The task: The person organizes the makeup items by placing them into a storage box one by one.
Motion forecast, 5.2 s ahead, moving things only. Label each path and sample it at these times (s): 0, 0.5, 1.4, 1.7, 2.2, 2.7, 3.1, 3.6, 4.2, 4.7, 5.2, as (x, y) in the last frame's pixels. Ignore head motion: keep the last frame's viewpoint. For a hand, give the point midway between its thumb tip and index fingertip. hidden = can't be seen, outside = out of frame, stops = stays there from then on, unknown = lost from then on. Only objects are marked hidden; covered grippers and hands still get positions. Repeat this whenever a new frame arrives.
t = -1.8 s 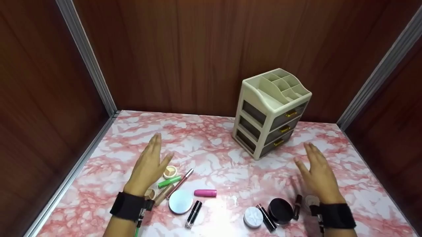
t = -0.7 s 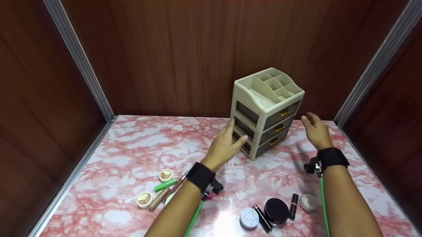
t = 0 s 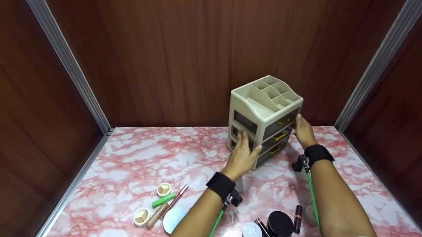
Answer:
cream makeup organizer box: (264, 122) (264, 122) (243, 130) (234, 134) (227, 139) stops
clear drawer with gold handle: (281, 123) (281, 123) (281, 123) (281, 123) (281, 123) (281, 123) (281, 123) (281, 123) (230, 148) (229, 150) (230, 157)
left hand: (254, 135) (253, 131) (217, 133) (205, 136) (197, 140) (196, 141) (196, 142) (194, 153) (197, 156) stops
right hand: (302, 112) (303, 116) (278, 137) (268, 144) (263, 150) (262, 150) (263, 149) (259, 149) (234, 147) (233, 150) (235, 163)

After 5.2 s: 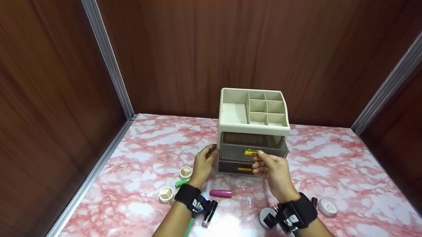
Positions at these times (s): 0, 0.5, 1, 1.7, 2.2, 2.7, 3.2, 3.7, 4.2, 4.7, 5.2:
clear drawer with gold handle: (253, 149) (254, 156) (254, 160) stops
right hand: (260, 153) (262, 166) (262, 174) (262, 178) (275, 188) (304, 193) (315, 197) (317, 202) (343, 200) (330, 202) (327, 200)

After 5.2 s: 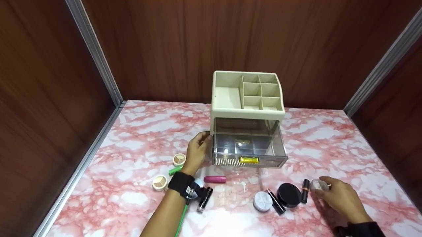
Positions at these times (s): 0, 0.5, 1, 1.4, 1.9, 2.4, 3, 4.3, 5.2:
small clear powder jar: (319, 186) (318, 152) (261, 136) (233, 141) (226, 146) (224, 149) stops
right hand: (320, 181) (319, 146) (263, 132) (233, 138) (226, 139) (222, 143) (232, 135) (285, 174) (260, 200)

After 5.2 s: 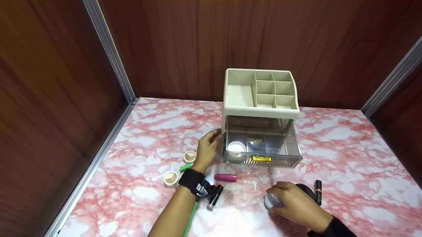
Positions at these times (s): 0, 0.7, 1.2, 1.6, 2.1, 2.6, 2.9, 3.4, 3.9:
round white-lidded jar: (273, 201) (275, 193) (278, 170) (269, 143) (262, 141) (259, 147) stops
right hand: (271, 200) (274, 190) (279, 167) (269, 140) (259, 137) (255, 142) stops

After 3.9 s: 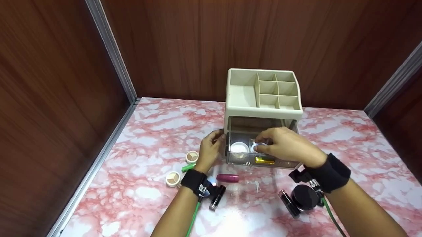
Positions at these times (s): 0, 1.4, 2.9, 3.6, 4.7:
left hand: (228, 131) (229, 131) (228, 131) (228, 131) (190, 154)
right hand: (257, 144) (305, 132) (288, 143) (288, 139) (287, 143)

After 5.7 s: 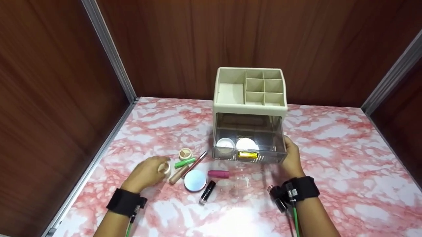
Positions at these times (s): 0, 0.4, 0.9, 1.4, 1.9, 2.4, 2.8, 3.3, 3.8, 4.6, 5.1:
small cream concealer pot: (164, 169) (194, 136) (233, 134) (251, 130) (270, 137) (271, 141) (272, 145) (269, 152) stops
left hand: (172, 164) (200, 134) (241, 134) (260, 130) (278, 135) (281, 139) (281, 142) (278, 143) (270, 134) (201, 126) (196, 150)

